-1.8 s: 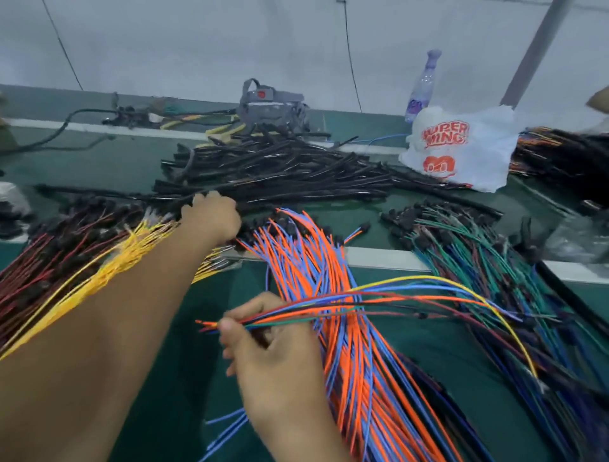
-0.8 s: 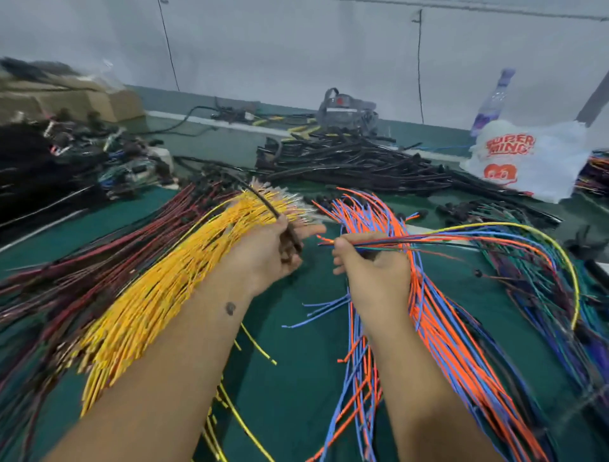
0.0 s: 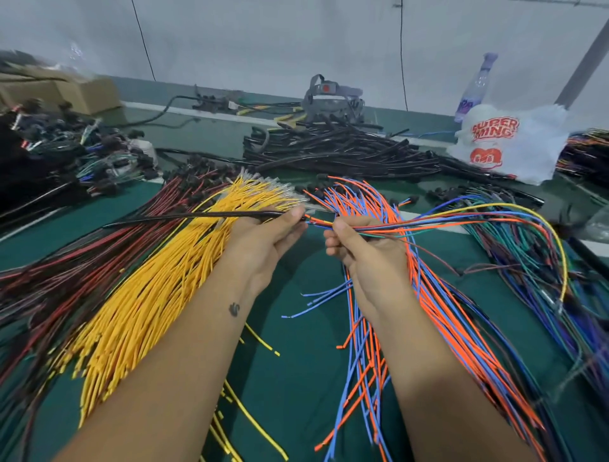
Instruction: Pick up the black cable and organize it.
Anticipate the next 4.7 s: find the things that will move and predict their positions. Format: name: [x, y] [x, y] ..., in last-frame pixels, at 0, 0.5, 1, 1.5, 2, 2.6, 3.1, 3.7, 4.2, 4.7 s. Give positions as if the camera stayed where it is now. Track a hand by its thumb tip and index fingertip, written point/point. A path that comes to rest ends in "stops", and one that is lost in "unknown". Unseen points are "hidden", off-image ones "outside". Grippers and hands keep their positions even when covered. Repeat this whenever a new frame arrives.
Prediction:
black sleeve tube: [207, 214] [242, 201] [222, 206] [203, 205] [219, 203] [216, 197] [238, 211] [238, 212] [221, 218] [223, 218]
bundle of multicolored wires: [452, 218] [444, 198] [457, 204] [457, 222] [461, 220] [459, 207] [456, 206] [455, 222] [457, 225] [458, 218]
left hand: [298, 209]/[300, 213] [303, 204]/[306, 205] [310, 212]/[311, 203] [312, 212]/[302, 203] [315, 217]/[309, 204] [318, 221]/[315, 212] [318, 218]/[317, 212] [303, 199]/[319, 213] [313, 204]/[312, 199] [307, 204]/[319, 205]
right hand: [335, 224]/[334, 224] [342, 217]/[343, 219] [344, 214]/[342, 213] [341, 213]/[339, 214] [343, 215]/[343, 216] [341, 215]/[342, 215] [345, 212]/[346, 212] stops

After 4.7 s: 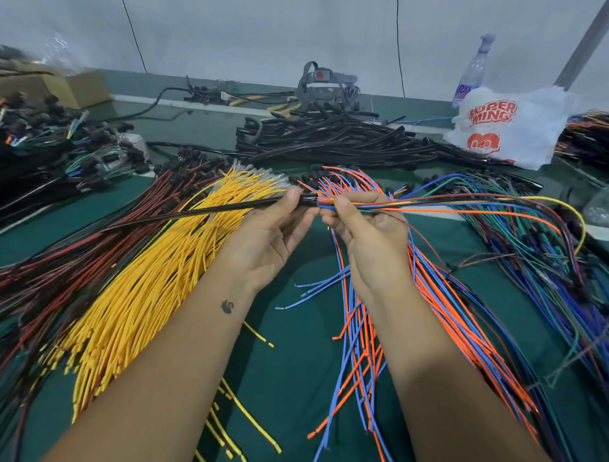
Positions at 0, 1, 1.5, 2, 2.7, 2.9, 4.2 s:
black sleeve tube: [211, 210] [218, 191] stops
bundle of multicolored wires: [452, 204] [424, 200] [364, 199] [409, 195] [433, 216] [429, 215] [427, 252]
left hand: [298, 193]/[310, 194] [292, 187]/[318, 208] [312, 207]/[320, 229] [328, 223]/[319, 231] [350, 229]/[329, 237] [320, 208]/[303, 233] [307, 204]/[309, 210]
right hand: [335, 201]/[340, 200] [301, 221]/[299, 239] [283, 262]/[281, 274] [515, 116]/[500, 133] [359, 193]/[346, 213] [373, 186]/[352, 215] [318, 211]/[313, 210]

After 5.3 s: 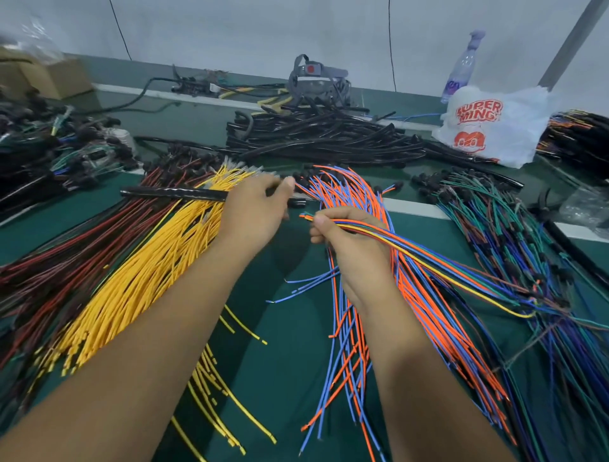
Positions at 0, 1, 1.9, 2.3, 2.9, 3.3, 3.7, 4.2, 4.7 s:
black sleeve tube: [209, 195] [195, 201] [187, 233] [193, 225] [198, 230] [208, 234] [191, 238] [179, 245] [186, 232]
bundle of multicolored wires: [419, 255] [423, 261] [417, 257] [421, 258] [423, 249] [419, 251] [404, 240] [373, 211] [374, 225]
left hand: [290, 177]/[291, 196] [286, 224]/[289, 216] [294, 222]/[303, 205] [302, 234]/[306, 216] [302, 231]/[303, 216] [311, 237]/[308, 225] [300, 225]/[289, 228] [287, 208]/[274, 216] [298, 231]/[294, 221]
right hand: [316, 221]/[315, 220] [330, 217]/[328, 215] [310, 225]/[310, 224] [314, 225]/[313, 226] [346, 192]/[320, 223] [339, 194]/[318, 222] [369, 189]/[353, 216] [396, 191]/[386, 209] [390, 185]/[369, 217]

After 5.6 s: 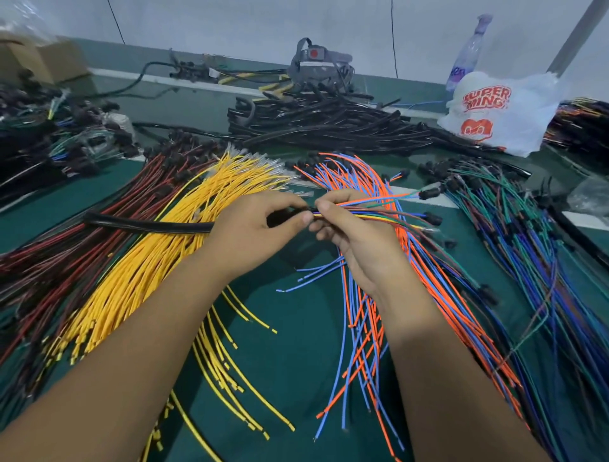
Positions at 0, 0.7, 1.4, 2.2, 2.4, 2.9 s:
black sleeve tube: [195, 228] [195, 223] [198, 228] [197, 220] [199, 222] [195, 206]
bundle of multicolored wires: [371, 208] [374, 211] [364, 209] [369, 207] [354, 209] [375, 203]
left hand: [311, 211]/[312, 214] [299, 208]/[305, 204] [295, 186]/[287, 218] [297, 197]/[298, 214] [298, 192]/[290, 223] [297, 207]/[298, 200]
right hand: [317, 207]/[319, 205] [317, 212]/[324, 207] [310, 209]/[315, 204] [309, 211]/[311, 213] [344, 181]/[312, 202] [334, 186]/[340, 203]

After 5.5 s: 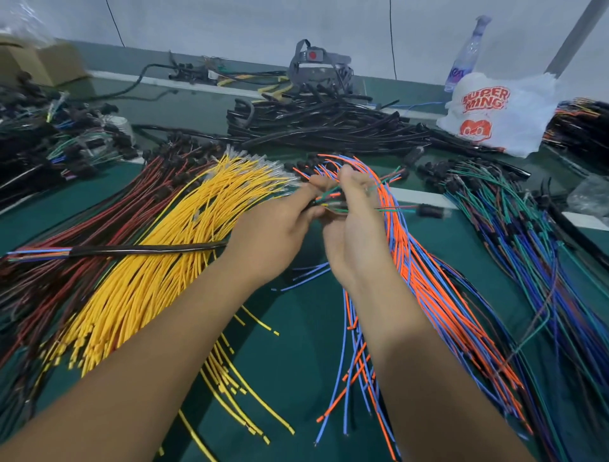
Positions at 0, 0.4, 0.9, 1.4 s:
black sleeve tube: [190, 248] [170, 251] [175, 247] [176, 244]
bundle of multicolored wires: [335, 200] [317, 196] [321, 200] [323, 205]
left hand: [320, 205]/[322, 198] [296, 205]/[284, 219] [304, 211]/[292, 221] [306, 216]/[304, 212]
right hand: [338, 164]/[327, 172] [331, 195]/[328, 190] [336, 189]/[332, 188] [333, 190]/[329, 188]

